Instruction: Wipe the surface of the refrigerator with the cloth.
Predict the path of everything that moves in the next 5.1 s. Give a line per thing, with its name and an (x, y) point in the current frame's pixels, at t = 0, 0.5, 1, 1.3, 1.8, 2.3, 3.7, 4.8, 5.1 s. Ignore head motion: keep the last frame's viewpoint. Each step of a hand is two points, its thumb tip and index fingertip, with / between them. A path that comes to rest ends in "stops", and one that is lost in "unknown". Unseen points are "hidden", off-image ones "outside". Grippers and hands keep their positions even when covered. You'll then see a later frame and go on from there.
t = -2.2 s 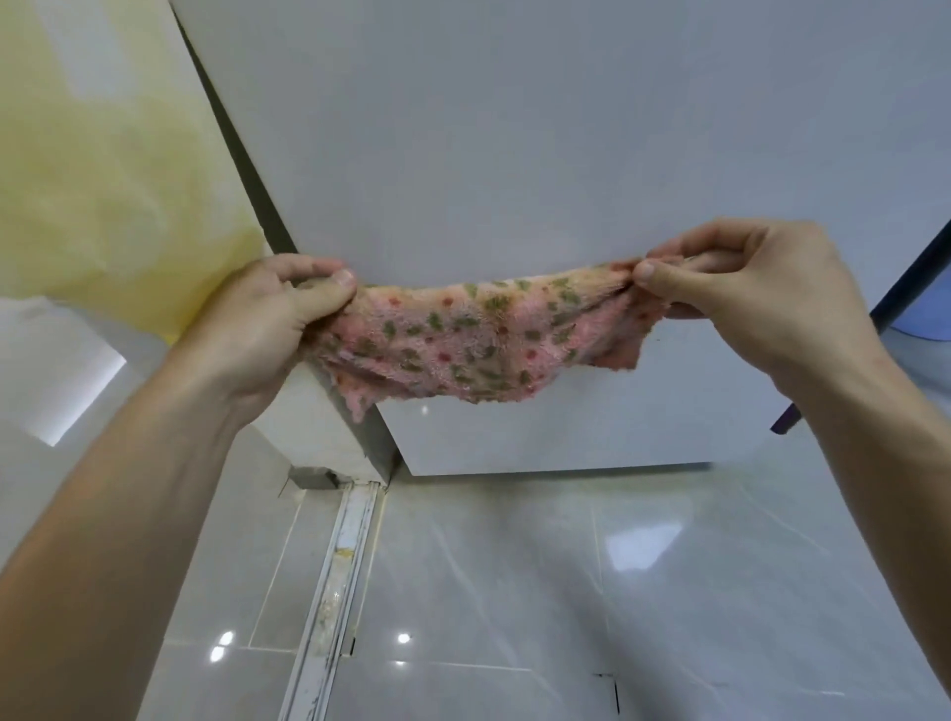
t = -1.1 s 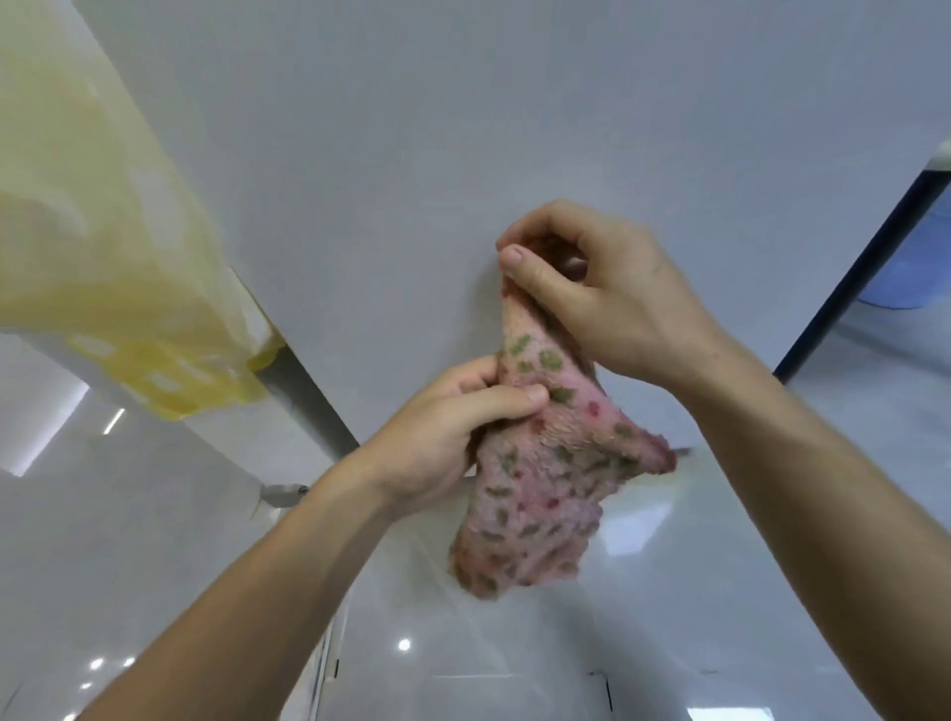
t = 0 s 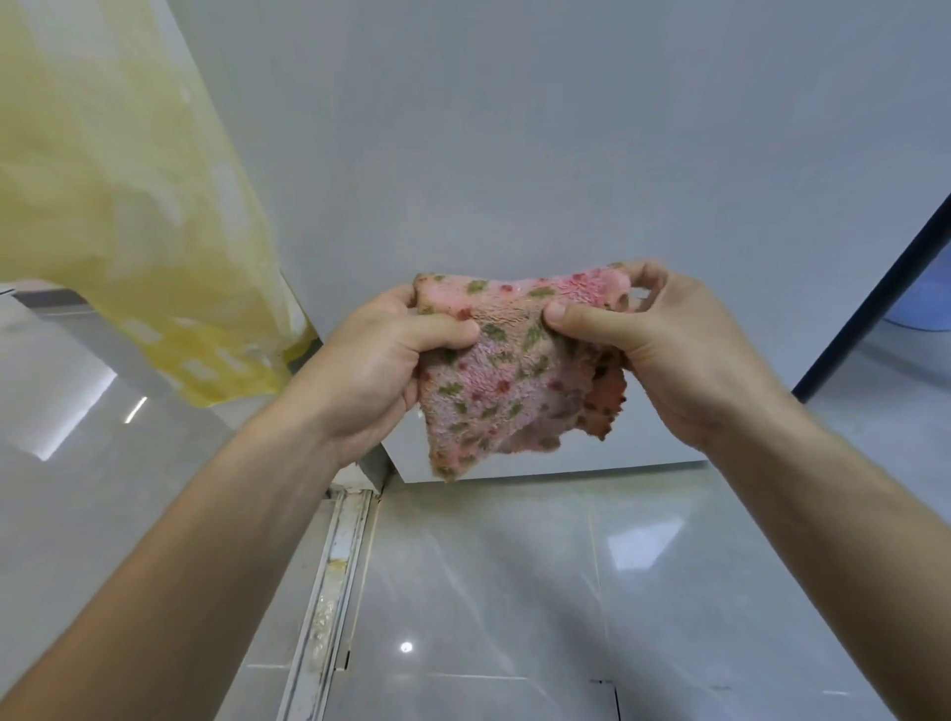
pink floral cloth: (513, 364) (501, 354) (474, 275) (449, 249) (286, 18) (391, 278) (489, 123) (549, 241) (594, 93)
left hand: (485, 333)/(482, 301) (440, 310)/(439, 306) (396, 232)/(376, 227) (218, 171)/(179, 130) (199, 138)/(126, 31) (226, 178)/(166, 97) (296, 163)/(233, 101) (366, 161)/(282, 62) (394, 171)/(315, 53)
right hand: (543, 314)/(594, 289) (551, 291)/(571, 292) (468, 291)/(438, 249) (407, 279)/(387, 199) (204, 69)/outside (352, 298)/(330, 234) (420, 164)/(430, 48) (494, 263)/(523, 176) (545, 88)/outside

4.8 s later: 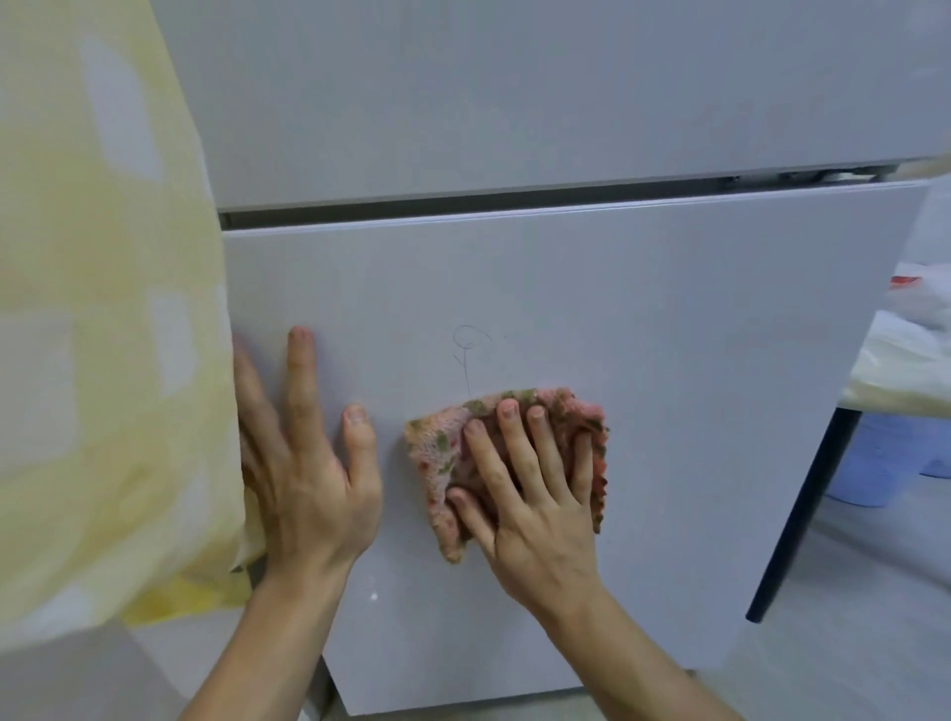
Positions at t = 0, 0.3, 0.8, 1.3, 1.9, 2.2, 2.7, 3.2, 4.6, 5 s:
pink floral cloth: (508, 461) (538, 362) (575, 502) (661, 308) (690, 423) (787, 283) (802, 384) (743, 560) (666, 426) (562, 574)
left hand: (347, 398)/(287, 330) (371, 405)/(315, 328) (410, 429)/(360, 353) (474, 435)/(439, 353) (500, 439)/(482, 354) (539, 434)/(533, 347) (539, 430)/(532, 345) (554, 440)/(563, 358) (489, 471)/(473, 387) (460, 486)/(443, 410)
right hand: (459, 476)/(484, 410) (499, 355)/(529, 282) (545, 513)/(544, 464) (613, 318)/(655, 245) (649, 429)/(670, 369) (758, 297)/(790, 231) (781, 384)/(826, 329) (710, 529)/(804, 524) (631, 429)/(673, 370) (544, 578)/(537, 533)

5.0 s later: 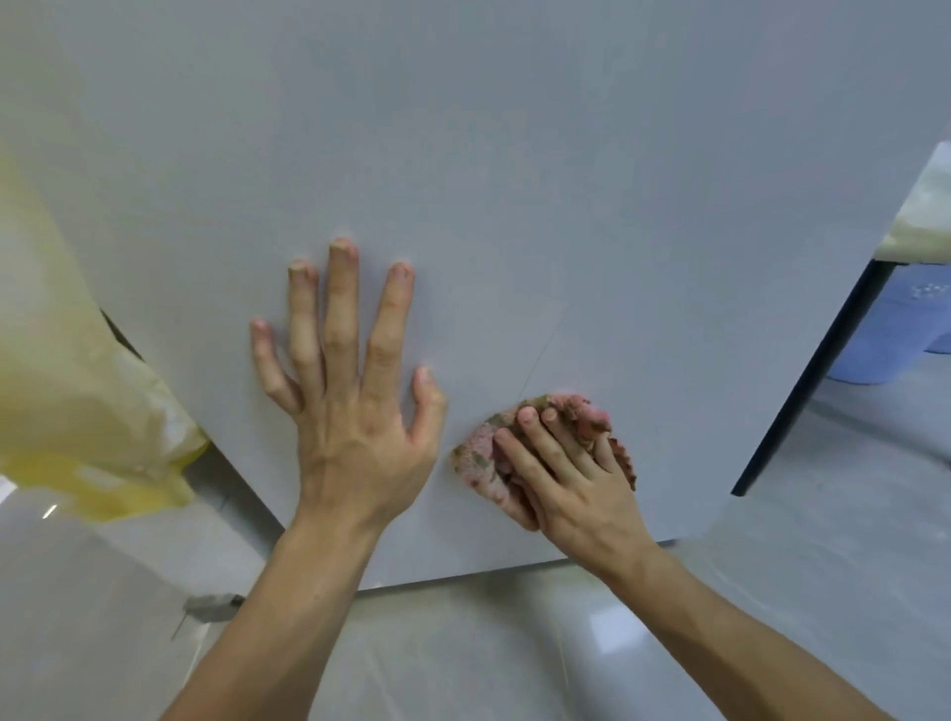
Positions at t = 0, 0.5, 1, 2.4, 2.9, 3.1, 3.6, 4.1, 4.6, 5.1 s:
pink floral cloth: (538, 455) (467, 361) (436, 391) (332, 481) (423, 370) (458, 438) (534, 386) (421, 383) (386, 493) (521, 378)
left hand: (413, 362)/(376, 261) (333, 364)/(275, 270) (287, 373)/(237, 276) (139, 368)/(83, 288) (239, 360)/(162, 287) (280, 358)/(203, 287) (279, 358)/(208, 286) (253, 383)/(190, 312) (253, 382)/(203, 304) (421, 405)/(426, 364)
right hand: (519, 460)/(508, 413) (422, 391)/(450, 314) (432, 397)/(418, 332) (329, 501)/(280, 478) (436, 401)/(384, 354) (465, 450)/(416, 423) (541, 420)/(506, 375) (404, 401)/(380, 349) (395, 506)/(341, 510) (536, 367)/(541, 297)

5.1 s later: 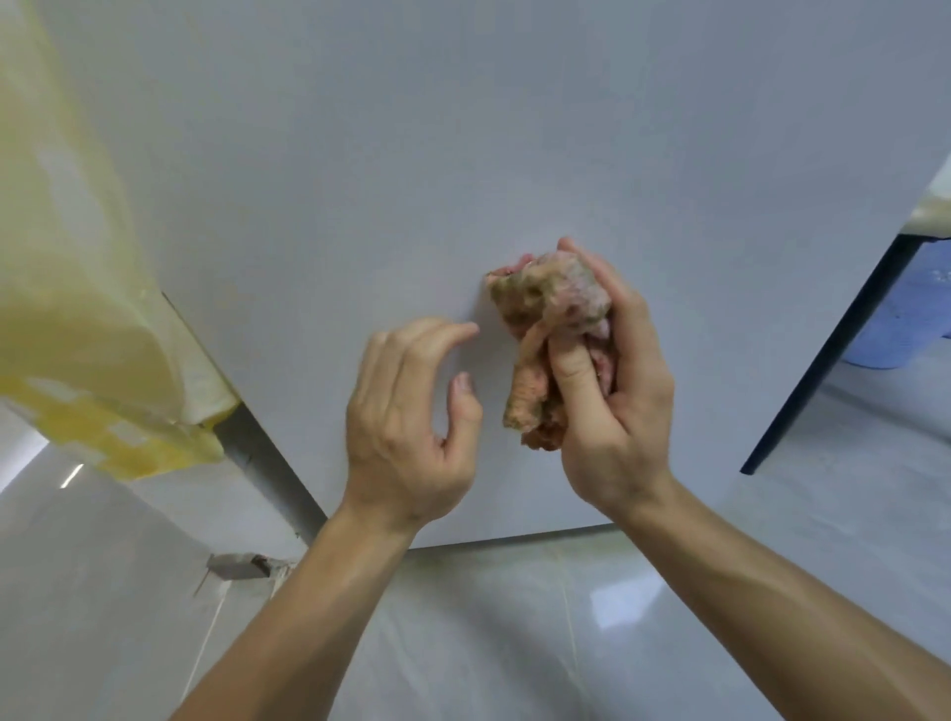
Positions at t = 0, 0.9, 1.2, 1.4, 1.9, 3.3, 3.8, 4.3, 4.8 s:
pink floral cloth: (550, 334) (622, 285) (535, 472) (578, 418) (603, 331) (365, 62) (347, 393) (260, 317) (293, 115)
left hand: (447, 363)/(452, 324) (360, 342)/(343, 297) (377, 345)/(352, 297) (388, 350)/(361, 297) (482, 339)/(469, 263) (226, 351)/(162, 263) (259, 360)/(189, 282) (217, 371)/(175, 267) (235, 360)/(176, 267)
right hand: (564, 324)/(573, 254) (628, 299)/(653, 236) (597, 467)/(528, 450) (611, 407)/(592, 368) (643, 354)/(620, 300) (430, 124)/(389, 2) (422, 387)/(324, 362) (311, 326)/(247, 283) (373, 157)/(300, 79)

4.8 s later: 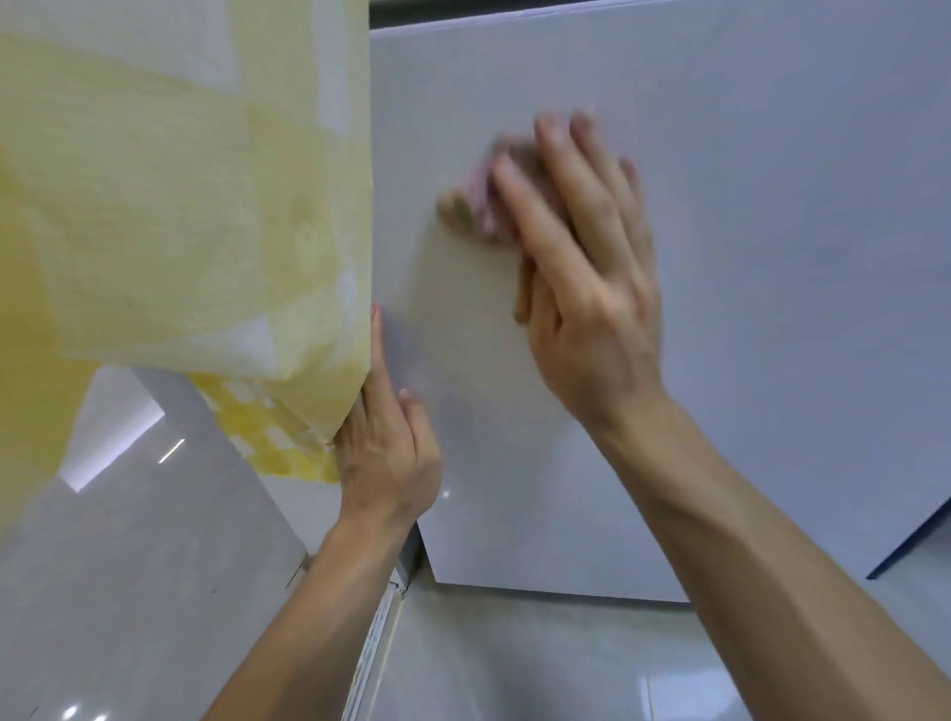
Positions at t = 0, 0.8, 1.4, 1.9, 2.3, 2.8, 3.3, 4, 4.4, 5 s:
pink floral cloth: (505, 201) (631, 331) (678, 493) (848, 235) (625, 493) (949, 276) (755, 446) (872, 366) (800, 488) outside
left hand: (398, 390)/(370, 308) (509, 401)/(443, 330) (584, 409)/(560, 328) (560, 418)/(551, 336) (512, 437)/(517, 363) (615, 416)/(622, 347) (629, 419)/(618, 347) (687, 416)/(670, 337) (687, 416)/(678, 333) (664, 418)/(680, 337)
right hand: (561, 236)/(521, 175) (706, 342)/(661, 288) (777, 500)/(683, 461) (819, 292)/(875, 209) (631, 497)/(569, 474) outside (795, 472)/(791, 417) (917, 378)/(903, 330) (847, 490)/(815, 449) outside

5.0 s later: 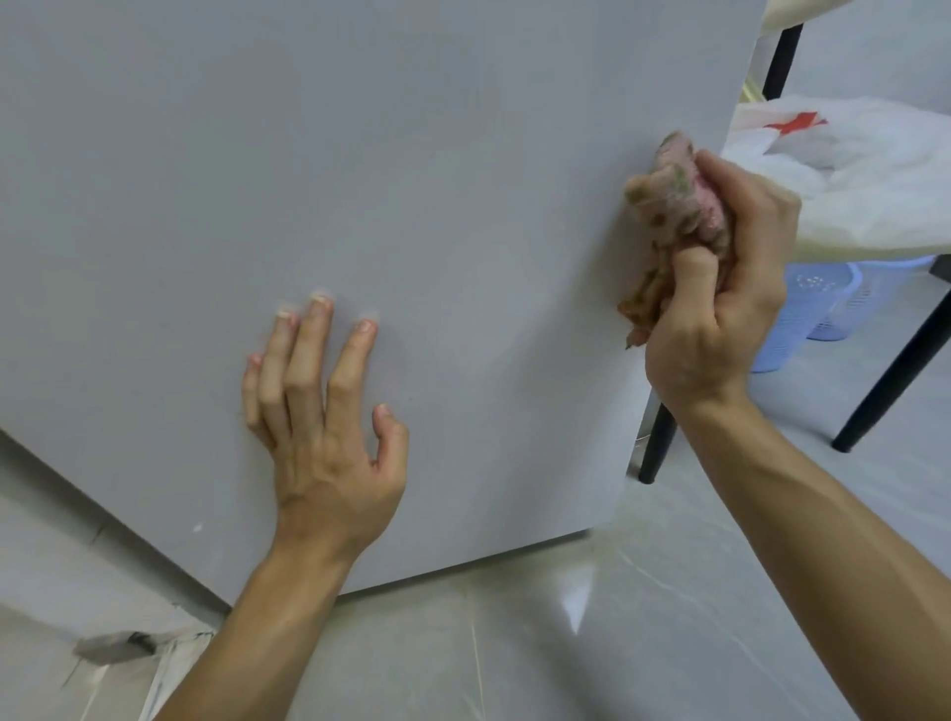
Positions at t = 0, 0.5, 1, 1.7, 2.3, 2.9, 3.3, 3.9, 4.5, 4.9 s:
pink floral cloth: (673, 230) (623, 230) (622, 127) (481, 356) (337, 508) (179, 482) outside (162, 589) outside (250, 548)
left hand: (370, 400)/(353, 317) (366, 404)/(348, 318) (356, 409)/(339, 323) (342, 408)/(306, 325) (187, 425)/(90, 351) (97, 470)/outside (51, 488)/outside outside outside (163, 472)/(31, 433)
right hand: (692, 252)/(698, 171) (669, 234)/(666, 201) (646, 203)/(648, 161) (521, 348)/(521, 329) (377, 476)/(350, 469) (236, 451)/(199, 424) (18, 179)/outside (178, 558)/(191, 548) outside (272, 501)/(261, 491)

